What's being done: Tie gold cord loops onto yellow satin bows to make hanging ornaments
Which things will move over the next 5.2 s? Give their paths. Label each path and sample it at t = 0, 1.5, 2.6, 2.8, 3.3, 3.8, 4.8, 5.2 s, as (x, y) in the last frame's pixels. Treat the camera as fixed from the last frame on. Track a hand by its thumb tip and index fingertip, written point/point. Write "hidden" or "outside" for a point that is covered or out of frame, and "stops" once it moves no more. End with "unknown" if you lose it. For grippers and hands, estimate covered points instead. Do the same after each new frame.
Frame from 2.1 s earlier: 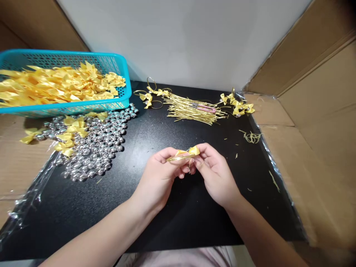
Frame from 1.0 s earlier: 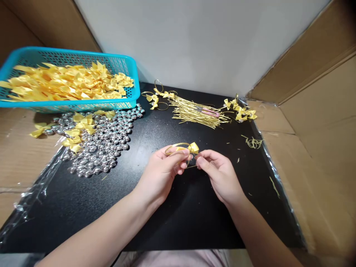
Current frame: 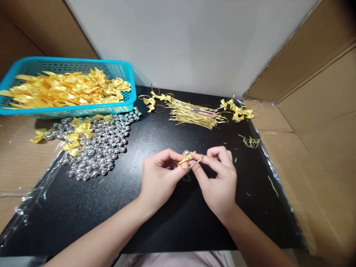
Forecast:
yellow satin bow with silver bell: (187, 158) (176, 139) (173, 138) (173, 138) (187, 151) (189, 151) (181, 145) (182, 143)
gold cord: (192, 165) (178, 183) (176, 182) (177, 183) (177, 181) (178, 180) (178, 165) (178, 164)
sewing needle: hidden hidden hidden hidden (168, 204) (168, 204) (160, 211) (160, 213)
left hand: (191, 162)/(188, 163) (179, 140)/(172, 144) (175, 139)/(168, 143) (175, 140)/(168, 142) (188, 153)/(181, 155) (190, 154)/(186, 156) (179, 143)/(178, 147) (181, 144)/(180, 147)
right hand: (195, 158)/(191, 157) outside/(192, 265) outside/(188, 262) outside/(189, 258) (191, 155)/(192, 149) (200, 150)/(200, 146) (166, 202)/(169, 202) (161, 208)/(165, 207)

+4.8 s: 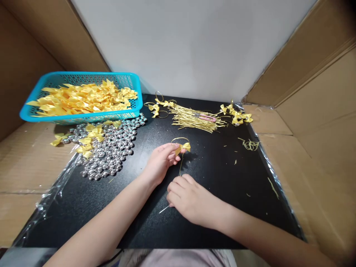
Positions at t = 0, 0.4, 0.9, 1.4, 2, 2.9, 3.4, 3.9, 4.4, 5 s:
yellow satin bow with silver bell: (184, 148) (184, 146) (183, 147) (182, 148) (182, 148) (184, 150) (190, 154) (191, 156) stops
gold cord: (181, 166) (181, 165) (181, 165) (180, 167) (180, 165) (180, 165) (185, 170) (185, 174) (187, 176) (186, 177)
sewing needle: (164, 210) (163, 212) (164, 208) (165, 209) (165, 210) (188, 178) (188, 174) (190, 173) (193, 172) (193, 172)
left hand: (182, 145)/(180, 150) (183, 147)/(182, 149) (183, 149)/(180, 149) (182, 148)/(178, 144) (181, 147)/(179, 144) (182, 151)/(182, 146) (190, 157)/(185, 152) (189, 161)/(187, 155) (190, 162)/(186, 160) (190, 161)/(186, 160)
right hand: (169, 202)/(173, 202) (165, 207)/(168, 206) (168, 204)/(171, 200) (162, 209)/(163, 207) (167, 210)/(170, 206) (187, 163)/(189, 168) (190, 166)/(188, 163) (191, 165)/(192, 166) (193, 164)/(200, 166) (194, 164)/(201, 167)

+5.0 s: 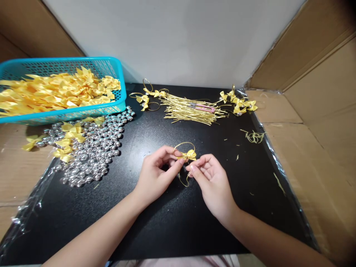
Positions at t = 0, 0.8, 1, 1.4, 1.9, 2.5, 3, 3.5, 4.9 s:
yellow satin bow with silver bell: (188, 156) (188, 156) (188, 155) (187, 156) (187, 156) (187, 157) (188, 157) (188, 156) (177, 143)
gold cord: (181, 179) (181, 180) (181, 180) (180, 180) (180, 180) (180, 180) (180, 181) (181, 182) (209, 146)
sewing needle: (188, 174) (189, 174) (189, 174) (188, 174) (188, 175) (188, 175) (189, 175) (190, 174) (304, 125)
left hand: (185, 161)/(181, 159) (184, 161)/(183, 158) (184, 161)/(183, 160) (183, 161)/(178, 162) (182, 160)/(177, 162) (179, 160)/(176, 160) (181, 162)/(178, 160) (182, 162)/(179, 162) (172, 151)/(173, 151)
right hand: (189, 165)/(198, 167) (189, 164)/(198, 166) (188, 164)/(198, 166) (187, 166)/(196, 167) (187, 167)/(197, 168) (187, 167)/(198, 169) (189, 166)/(199, 169) (190, 165)/(201, 168) (277, 130)/(290, 130)

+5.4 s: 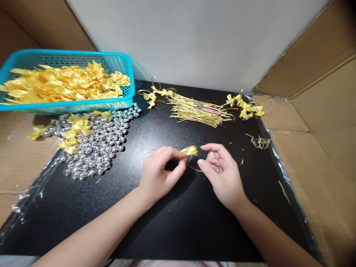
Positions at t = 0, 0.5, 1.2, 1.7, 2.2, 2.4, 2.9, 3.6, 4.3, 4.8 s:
yellow satin bow with silver bell: (189, 151) (192, 161) (192, 162) (191, 155) stops
gold cord: (193, 168) (194, 171) (193, 170) (195, 167) (189, 149) stops
left hand: (183, 159)/(184, 161) (187, 164)/(188, 163) (188, 165)/(188, 167) (188, 159)/(181, 161) (189, 163)/(184, 164) (189, 163)/(184, 164) (190, 163)/(183, 166) (190, 163)/(184, 164) (190, 164)/(187, 164) (190, 164)/(187, 166)
right hand: (199, 161)/(199, 153) (196, 163)/(192, 162) (197, 162)/(193, 164) (207, 166)/(198, 164) (198, 170)/(201, 172) (198, 170)/(203, 174) (199, 170)/(205, 174) (199, 169)/(202, 173) (200, 169)/(205, 173) (199, 167)/(201, 173)

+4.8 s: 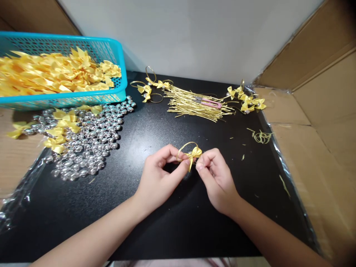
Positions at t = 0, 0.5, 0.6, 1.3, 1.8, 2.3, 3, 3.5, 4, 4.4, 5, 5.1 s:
yellow satin bow with silver bell: (193, 154) (193, 154) (193, 154) (192, 153) (192, 153) (193, 154) (193, 154) (191, 153) (192, 159) (193, 155) (196, 161) (196, 161)
gold cord: (189, 143) (189, 144) (189, 143) (187, 138) (186, 137) (186, 138) (186, 139) (183, 139) (180, 164) (186, 138) (189, 142) (188, 141)
left hand: (190, 161)/(187, 163) (189, 162)/(186, 162) (190, 161)/(186, 161) (189, 160)/(186, 159) (188, 160)/(186, 160) (187, 159)/(186, 161) (189, 160)/(186, 162) (185, 160)/(183, 162) (187, 168)/(192, 171) (189, 161)/(185, 164) (193, 160)/(188, 165) (193, 160)/(188, 164)
right hand: (199, 164)/(202, 171) (199, 164)/(203, 171) (198, 164)/(203, 171) (199, 164)/(203, 171) (198, 164)/(202, 170) (198, 165)/(203, 172) (198, 164)/(203, 172) (193, 167)/(196, 164) (192, 165)/(190, 167) (196, 168)/(198, 177) (204, 173)/(214, 191) (205, 174)/(215, 192)

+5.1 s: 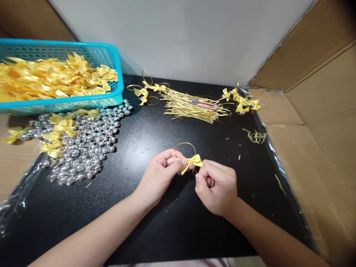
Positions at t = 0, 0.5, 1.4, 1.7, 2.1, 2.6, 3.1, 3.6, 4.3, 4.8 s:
yellow satin bow with silver bell: (192, 162) (193, 163) (191, 159) (195, 159) (192, 160) (192, 161) (190, 166) (190, 161) (186, 155) (184, 152)
gold cord: (184, 143) (186, 144) (183, 140) (196, 175) (194, 175) (193, 177) (190, 177) (195, 176) (200, 176) (214, 150)
sewing needle: hidden hidden hidden hidden hidden hidden hidden (208, 156) (237, 132) (290, 119)
left hand: (189, 161)/(184, 166) (192, 167)/(187, 169) (188, 158)/(185, 164) (191, 162)/(189, 164) (191, 163)/(187, 165) (193, 166)/(186, 167) (190, 169)/(185, 170) (189, 166)/(182, 168) (187, 159)/(177, 162) (182, 155)/(174, 157)
right hand: (201, 175)/(211, 192) (199, 174)/(207, 190) (200, 176)/(208, 192) (209, 169)/(207, 180) (204, 169)/(202, 179) (202, 171)/(197, 180) (200, 170)/(197, 180) (209, 166)/(202, 174) (237, 138)/(244, 157) (279, 124)/(282, 144)

